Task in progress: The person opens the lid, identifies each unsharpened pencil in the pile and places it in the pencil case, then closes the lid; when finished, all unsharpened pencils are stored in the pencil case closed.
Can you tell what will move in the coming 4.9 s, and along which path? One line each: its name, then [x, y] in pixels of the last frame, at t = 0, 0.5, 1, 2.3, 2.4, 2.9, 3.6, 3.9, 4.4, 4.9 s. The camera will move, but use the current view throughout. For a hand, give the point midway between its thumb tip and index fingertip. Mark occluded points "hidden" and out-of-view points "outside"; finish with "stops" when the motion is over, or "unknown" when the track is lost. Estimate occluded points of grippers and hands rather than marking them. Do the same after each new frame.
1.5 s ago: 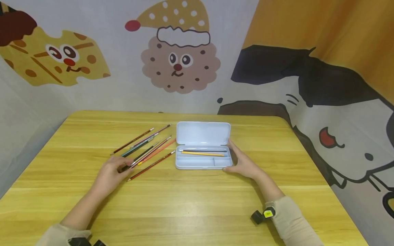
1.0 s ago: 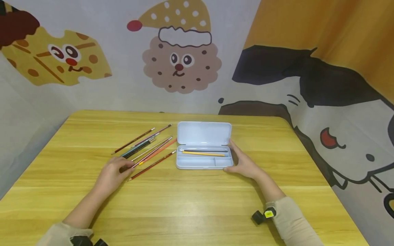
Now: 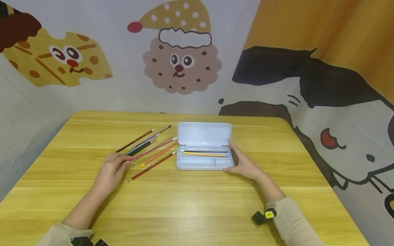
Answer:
pink-red unsharpened pencil: [153, 150] [168, 152] [186, 153] [204, 150] stops
left hand: [131, 162] [145, 162] [163, 159] [183, 150] [184, 150] [185, 150] [184, 151] [175, 154] [152, 155] [135, 161]

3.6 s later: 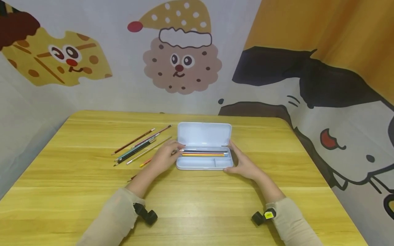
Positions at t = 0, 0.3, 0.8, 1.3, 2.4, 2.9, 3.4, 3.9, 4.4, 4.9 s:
tan unsharpened pencil: [150, 150] [150, 150] [150, 150] [150, 150] [151, 151] [151, 145] [161, 145] [178, 147] [198, 150] [204, 150]
left hand: [184, 151] [175, 154] [151, 156] [135, 161] [130, 159] [127, 154] [140, 153] [157, 153] [176, 153] [184, 153]

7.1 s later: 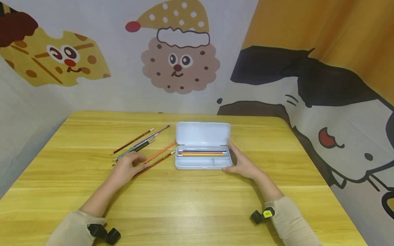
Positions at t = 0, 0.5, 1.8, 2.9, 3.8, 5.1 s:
orange unsharpened pencil: [158, 154] [157, 155] [151, 142] [189, 150] [202, 152] [202, 154]
left hand: [147, 164] [146, 163] [139, 152] [172, 154] [187, 153] [187, 152]

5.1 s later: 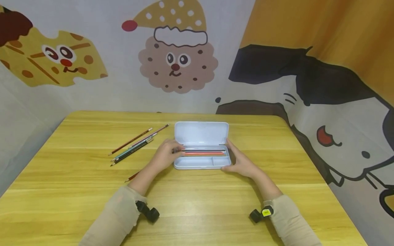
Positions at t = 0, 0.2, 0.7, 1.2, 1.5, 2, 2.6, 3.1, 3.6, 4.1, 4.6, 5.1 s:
pale blue hinged pencil case: [202, 146] [202, 146] [202, 146] [202, 146] [202, 145] [202, 145] [203, 149] [203, 154] stops
left hand: [185, 152] [183, 151] [178, 141] [179, 129] [178, 127] [178, 126] [183, 133] [184, 146] [185, 153] [192, 165] [193, 170] [193, 171]

